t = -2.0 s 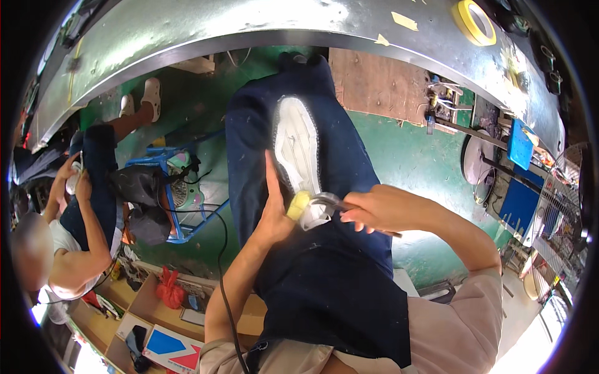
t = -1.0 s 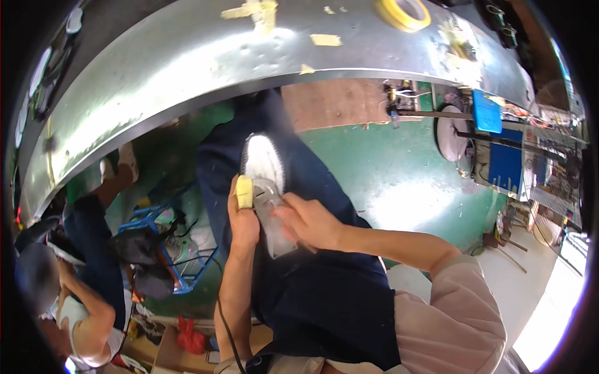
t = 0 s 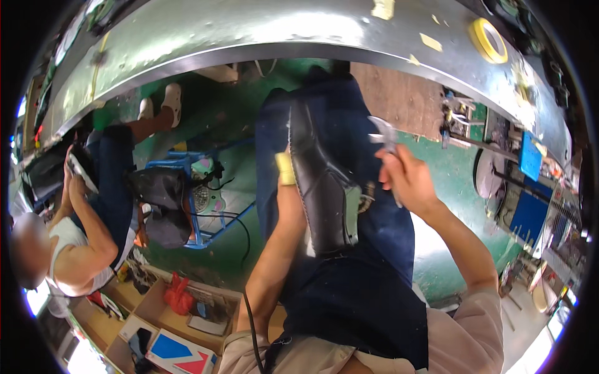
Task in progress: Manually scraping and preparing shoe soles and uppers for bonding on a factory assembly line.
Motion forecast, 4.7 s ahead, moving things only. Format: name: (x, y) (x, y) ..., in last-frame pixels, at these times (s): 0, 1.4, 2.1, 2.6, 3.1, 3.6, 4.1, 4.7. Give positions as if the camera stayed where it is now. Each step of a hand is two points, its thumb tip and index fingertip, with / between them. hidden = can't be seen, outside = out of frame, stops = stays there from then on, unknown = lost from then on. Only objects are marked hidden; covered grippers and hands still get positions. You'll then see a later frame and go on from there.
metal lasting pliers: (390, 150) (459, 45) (459, 45) (459, 45) (459, 45) (459, 45) (455, 41) (344, 140)
black shoe on green last: (320, 182) (311, 149) outside outside outside outside outside hidden
black shoe on green last: hidden hidden hidden hidden outside (329, 175) (336, 156) (330, 160)
left hand: (275, 161)/(308, 159) (260, 157)/(296, 135) (276, 150)/(268, 131) (270, 136)/(269, 129) (273, 138)/(277, 131) (302, 155)/(319, 152) (305, 112)/(302, 96) (300, 133)/(299, 111)
right hand: (385, 157)/(383, 160) (345, 214)/(338, 152) outside outside unknown

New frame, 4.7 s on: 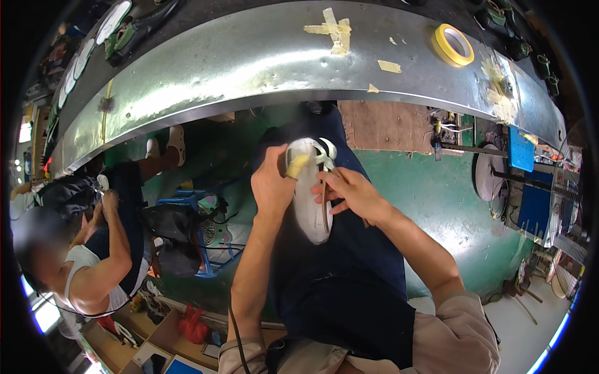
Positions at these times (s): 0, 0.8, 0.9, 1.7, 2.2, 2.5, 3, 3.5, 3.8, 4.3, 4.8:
metal lasting pliers: (327, 170) (318, 178) (320, 183) (344, 161) (325, 168) (317, 216) (325, 219) (317, 224) (335, 223) (348, 224) (348, 195)
black shoe on green last: (311, 191) (305, 191) (305, 190) (311, 189) (309, 197) (306, 201) (312, 208) (306, 200) (316, 198) stops
left hand: (289, 168)/(286, 148) (283, 177)/(282, 150) (286, 175)/(284, 151) (294, 172)/(299, 141) (288, 187)/(284, 155) (297, 180)/(290, 149) (309, 179)/(301, 150) (289, 205)/(316, 199) (303, 199)/(319, 200) (317, 224)/(306, 199) (304, 209)/(299, 181)
right hand: (329, 171)/(321, 178) (317, 186)/(327, 195) (321, 189)/(331, 192) (334, 181)/(338, 176) (324, 175)/(333, 181) (336, 217)/(336, 210) (347, 221)/(347, 216) (321, 237)/(332, 231) (331, 235)/(339, 235) (353, 235)/(365, 227) (350, 208)/(358, 199)

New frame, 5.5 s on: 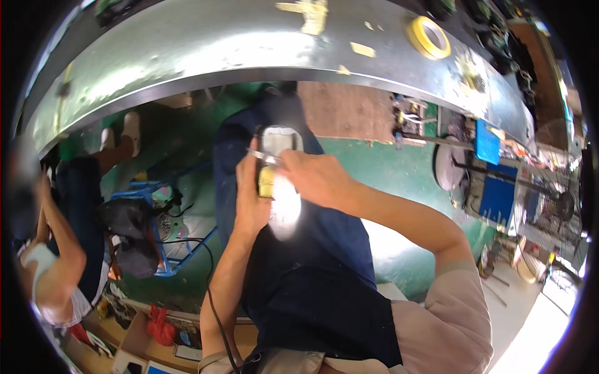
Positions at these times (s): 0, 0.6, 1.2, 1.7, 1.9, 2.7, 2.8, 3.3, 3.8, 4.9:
metal lasting pliers: (276, 162) (329, 130) (323, 163) (308, 197) (300, 193) (294, 196) (289, 189) (312, 225) (299, 204) (332, 183)
black shoe on green last: (283, 185) (272, 183) (272, 187) (282, 180) (295, 181) (283, 183) (276, 187) (289, 184) (286, 182) (274, 187)
left hand: (271, 184)/(254, 144) (262, 189)/(243, 147) (204, 190)/(207, 174) (244, 164)/(257, 152) (262, 170)/(267, 151) (271, 187)/(259, 161) (268, 191)/(251, 171) (282, 194)/(259, 164) (302, 220)/(255, 172) (257, 165)/(260, 156)
right hand: (281, 173)/(291, 163) (314, 147)/(322, 133) (314, 174)/(316, 166) (308, 202)/(321, 208) (300, 204)/(314, 209) (292, 204)/(306, 198) (286, 204)/(300, 200) (313, 233)/(322, 223) (302, 212)/(307, 202) (331, 176)/(318, 182)

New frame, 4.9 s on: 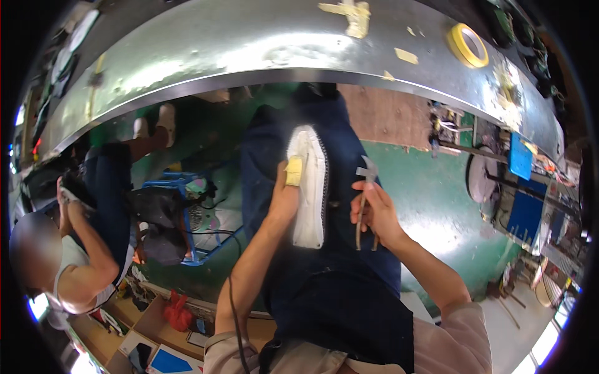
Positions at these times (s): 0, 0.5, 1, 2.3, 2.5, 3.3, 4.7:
metal lasting pliers: (369, 189) (391, 125) (398, 43) stops
black shoe on green last: (308, 187) (313, 195) (308, 193) outside stops
left hand: (294, 165)/(297, 157) (279, 175)/(319, 178) (272, 177)/(308, 179) (306, 193)/(306, 176) (302, 191)/(306, 175) (309, 206)/(296, 181) (229, 136)/(232, 121)
right hand: (368, 182)/(355, 187) (381, 139)/(386, 129) (354, 201)/(348, 181) unknown

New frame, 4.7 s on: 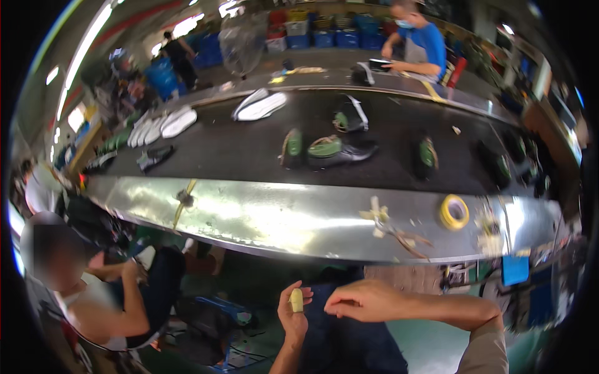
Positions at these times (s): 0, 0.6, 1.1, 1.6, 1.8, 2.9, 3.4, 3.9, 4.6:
metal lasting pliers: (401, 237) (401, 237) (401, 237) (401, 237) (401, 237) (401, 237) (400, 233) (354, 326) (353, 327)
black shoe on green last: (262, 108) (267, 106) (257, 119) (332, 325) (351, 356) (334, 327) (343, 326) (343, 327) (347, 330)
left hand: (297, 292)/(299, 282) (282, 288)/(281, 288) (284, 289)/(282, 286) (298, 319)/(304, 304) (343, 334)/(346, 324) (314, 314)/(333, 316) (326, 302)/(321, 283) (332, 316)/(332, 296) (335, 306)/(338, 294)
right hand: (333, 311)/(331, 307) (248, 113)/(239, 105) (266, 130)/(254, 121) (307, 269)/(320, 257) (341, 330)/(351, 307) (357, 348)/(351, 339) (399, 240)/(402, 227) (356, 328)/(347, 330) (355, 332)/(362, 329)

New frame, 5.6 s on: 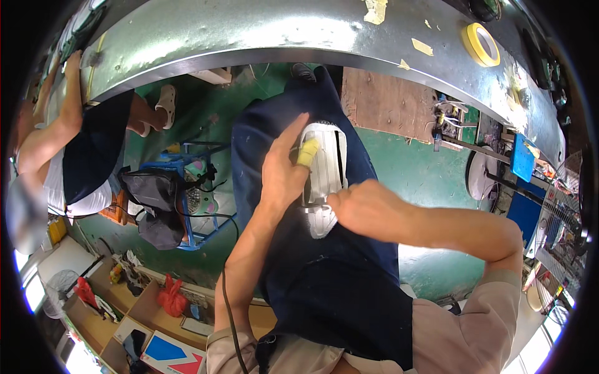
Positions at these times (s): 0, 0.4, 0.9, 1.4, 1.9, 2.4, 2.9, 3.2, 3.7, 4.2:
metal lasting pliers: (325, 205) (326, 207) (341, 174) (342, 157) (316, 150) (383, 151) (342, 181) (338, 180) (318, 182) (332, 173)
black shoe on green last: (322, 179) (317, 174) (326, 174) (320, 172) (310, 172) (337, 189) (322, 170) (325, 170) (308, 169) (311, 165)
left hand: (305, 147)/(303, 114) (301, 195)/(312, 182) (308, 206)/(300, 173) (302, 176)/(294, 129) (314, 170)/(284, 130) (294, 172)/(277, 135) (298, 164)/(299, 139) (301, 170)/(301, 143) (291, 181)/(283, 156) (299, 172)/(295, 144)
right hand: (351, 209)/(348, 203) (330, 218)/(342, 214) (343, 187)/(357, 179) (339, 175)/(351, 170) (319, 159)/(333, 151) (372, 162)/(359, 148) (340, 185)/(332, 186) (350, 190)/(363, 181) (316, 193)/(327, 187) (322, 182)/(330, 188)

